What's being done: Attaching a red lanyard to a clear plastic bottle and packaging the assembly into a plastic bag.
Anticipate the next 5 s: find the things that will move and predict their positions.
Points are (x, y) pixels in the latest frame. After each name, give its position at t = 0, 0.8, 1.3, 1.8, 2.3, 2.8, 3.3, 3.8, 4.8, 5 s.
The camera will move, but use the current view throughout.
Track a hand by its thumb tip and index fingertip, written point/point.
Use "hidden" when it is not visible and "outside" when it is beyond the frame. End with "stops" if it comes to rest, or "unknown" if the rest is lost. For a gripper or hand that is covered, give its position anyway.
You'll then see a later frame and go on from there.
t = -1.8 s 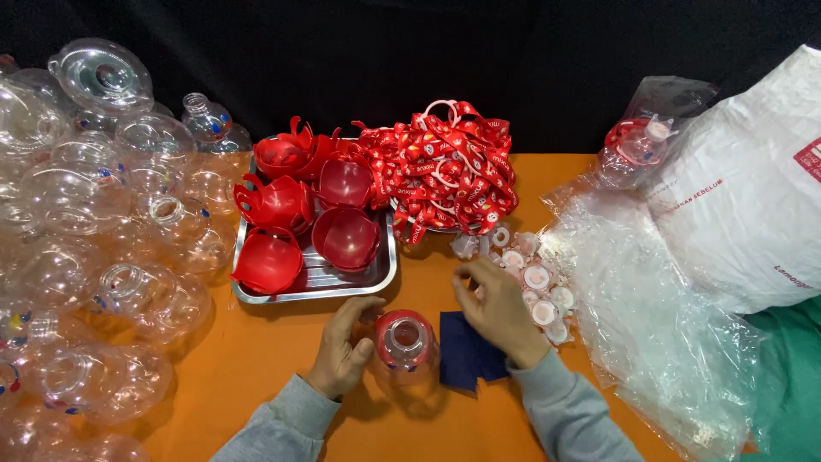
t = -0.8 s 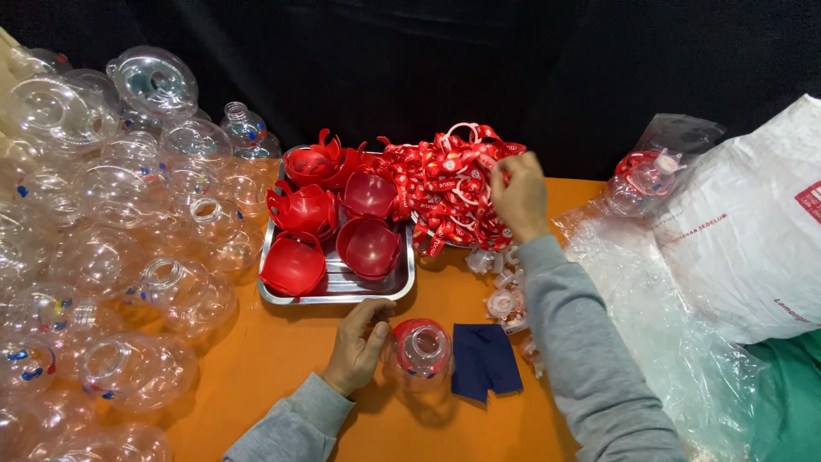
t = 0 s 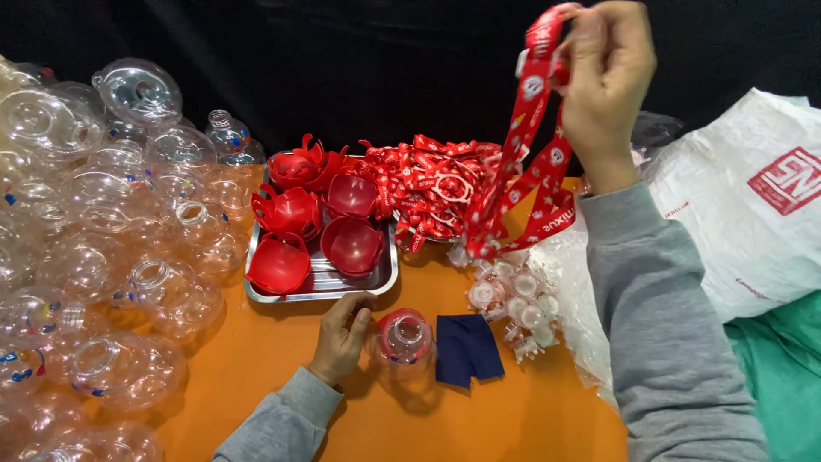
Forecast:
red lanyard with pink ring: (526, 148) (489, 94) (515, 163) (543, 304) (551, 351) (516, 364) (536, 360) (486, 373) (476, 429) (455, 433)
left hand: (366, 310)/(375, 300) (362, 308)/(365, 303) (357, 289)/(363, 281) (528, 271)/(516, 220) (512, 302)/(535, 287) (496, 345)/(507, 289) (404, 370)/(397, 334) (333, 397)/(338, 385) (373, 459)/(383, 385) (419, 421)/(431, 412)
right hand: (576, 20)/(572, 35) (510, 11)/(511, 29) (541, 55)/(542, 77) (564, 237)/(560, 227) (583, 291)/(574, 278) (588, 325)/(578, 345) (697, 298)/(666, 317) (631, 343)/(574, 303) (491, 382)/(455, 383) (463, 394)/(437, 405)

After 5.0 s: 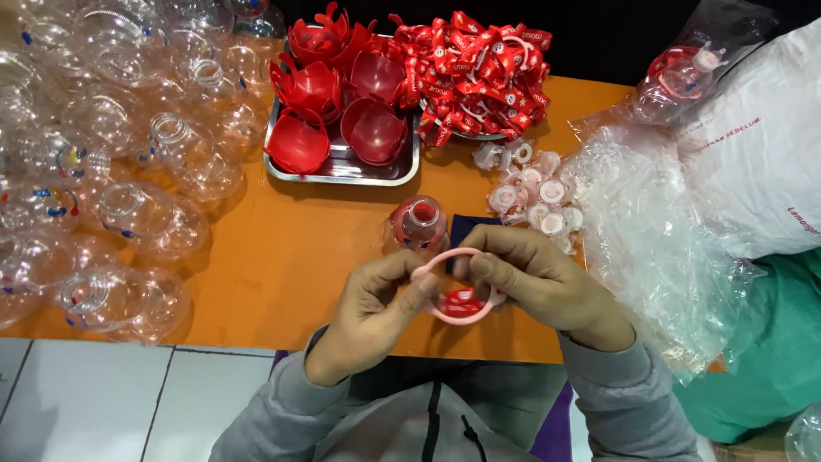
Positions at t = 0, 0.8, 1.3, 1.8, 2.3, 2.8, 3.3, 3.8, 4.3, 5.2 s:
clear plastic bottle with red shell: (418, 227) (418, 227) (418, 227) (418, 227) (418, 227) (418, 227) (426, 226) (432, 231) (435, 231) (446, 238)
red lanyard with pink ring: (460, 295) (424, 299) (422, 302) (424, 306) (427, 307) (424, 302) (421, 304) (421, 289) stops
left hand: (427, 278)/(439, 276) (408, 200)/(411, 207) (392, 204)/(393, 220) (390, 208)/(390, 229) (392, 217)/(388, 235) (397, 227)/(385, 245) (395, 228)/(383, 243) (388, 227)/(390, 222) (440, 277)/(425, 206) (423, 265)/(416, 211)
right hand: (474, 260)/(446, 271) (443, 205)/(446, 227) (446, 210)/(444, 230) (446, 216)/(445, 233) (447, 223)/(450, 239) (446, 228)/(449, 246) (446, 222)/(450, 240) (454, 219)/(461, 236) (454, 227)/(460, 246) (419, 264)/(432, 196)

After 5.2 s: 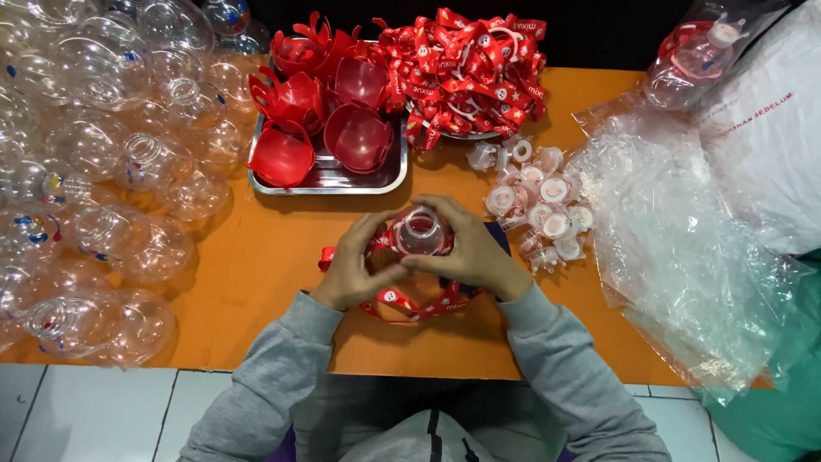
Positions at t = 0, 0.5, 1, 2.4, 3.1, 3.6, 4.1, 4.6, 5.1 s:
red lanyard with pink ring: (404, 298) (408, 300) (411, 300) (413, 282) (413, 285) (405, 289) stops
white and pink bottle cap: (500, 200) (500, 200) (500, 200) (504, 198) (509, 179) (446, 212) (435, 216) (437, 212) (441, 212)
left hand: (409, 273)/(402, 214) (373, 224)/(381, 203) (428, 270)/(414, 212) (437, 255)/(422, 182) (437, 258)/(422, 186) (444, 258)/(423, 189) stops
right hand: (401, 271)/(414, 196) (409, 271)/(407, 207) (422, 270)/(427, 207) (486, 201)/(517, 178) (493, 197)/(511, 154) (439, 226)/(427, 177) (416, 228)/(405, 191) (406, 239)/(427, 162) (415, 227)/(424, 194)

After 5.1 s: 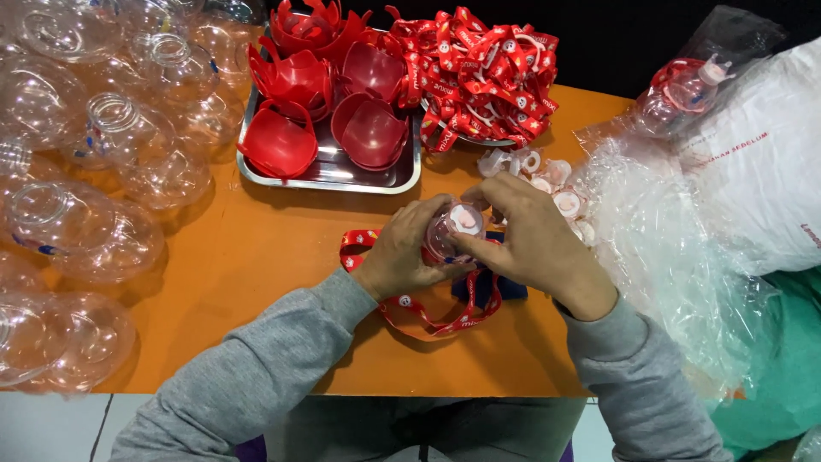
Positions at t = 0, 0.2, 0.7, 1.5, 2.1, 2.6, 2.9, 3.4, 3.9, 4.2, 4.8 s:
clear plastic bottle with red shell: (450, 237) (452, 238) (451, 235) (454, 238) (449, 261) (461, 250) (445, 256) (466, 231) (457, 211) (468, 218) (460, 220)
red lanyard with pink ring: (423, 307) (423, 307) (424, 307) (424, 312) (411, 312) (436, 325) (426, 323) (438, 315) stops
white and pink bottle cap: (464, 219) (467, 221) (469, 220) (470, 224) (468, 208) hidden hidden hidden (446, 247) hidden hidden
left hand: (472, 270)/(454, 199) (472, 270)/(454, 200) (476, 270)/(457, 199) (473, 269)/(455, 202) (439, 219)/(424, 177) (467, 262)/(452, 219) (433, 203)/(406, 239) (440, 276)/(444, 187) (443, 260)/(430, 180) (438, 251)/(435, 208) (403, 251)/(407, 224)
right hand: (452, 236)/(462, 199) (451, 233)/(467, 200) (457, 240)/(471, 162) (441, 232)/(483, 168) (435, 307)/(480, 202) (521, 200)/(475, 237) (471, 228)/(462, 252) (509, 196)/(479, 210) (466, 256)/(468, 211) (471, 251)/(473, 224) (508, 223)/(494, 227)

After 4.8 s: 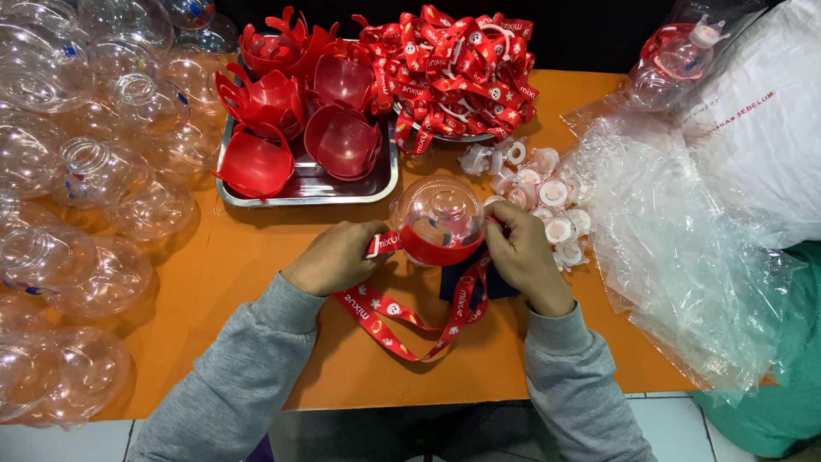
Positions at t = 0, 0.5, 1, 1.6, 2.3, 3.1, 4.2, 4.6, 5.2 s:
clear plastic bottle with red shell: (439, 223) (440, 226) (442, 229) (452, 234) stops
clear plastic bag: hidden hidden hidden hidden (710, 267) (704, 258) (575, 398) (543, 415) (561, 267)
left hand: (384, 261)/(387, 232) (403, 293)/(386, 207) (440, 274)/(414, 180) (442, 292)/(392, 173) (387, 286)/(374, 233) (388, 342)/(392, 324) (540, 384)/(532, 332) (476, 297)/(469, 305) (484, 346)/(488, 341)
right hand: (487, 222)/(473, 228) (498, 229)/(485, 187) (436, 283)/(469, 182) (587, 216)/(626, 189) (649, 209)/(670, 181) (654, 194)/(695, 164) (704, 284)/(681, 301) (691, 284)/(634, 301) (650, 290)/(624, 274)

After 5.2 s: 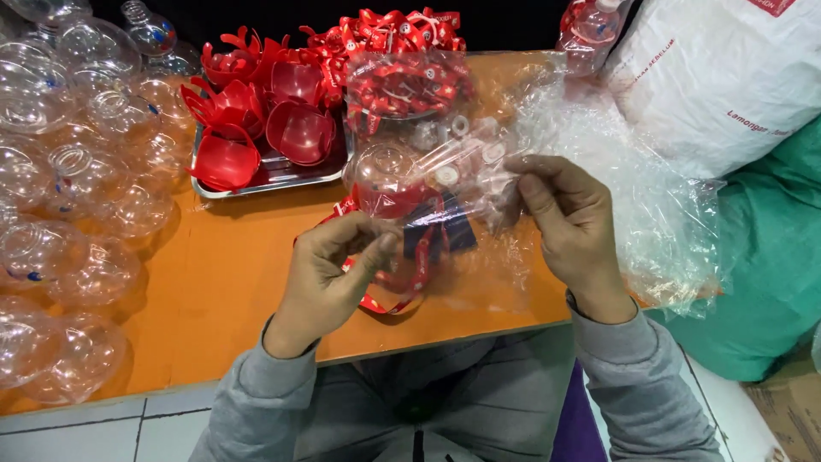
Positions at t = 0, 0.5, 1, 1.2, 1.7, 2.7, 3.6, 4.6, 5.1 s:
clear plastic bag: (452, 173) (445, 204) (475, 368) (456, 372) (434, 373) (403, 223) (347, 103) (346, 103) (357, 96)
left hand: (396, 243)/(401, 241) (345, 222)/(407, 234) (401, 287)/(418, 256) (400, 304)/(422, 263) (368, 268)/(407, 256) (345, 158)/(350, 141) (340, 152)/(344, 148) (370, 214)/(358, 147) (385, 219)/(366, 144)
right hand: (525, 182)/(505, 174) (523, 213)/(519, 195) (496, 291)/(488, 279) (570, 287)/(466, 265) (444, 259)/(437, 281) (407, 149)/(408, 150) (390, 135)/(386, 132) (374, 210)/(399, 124) (376, 214)/(397, 133)

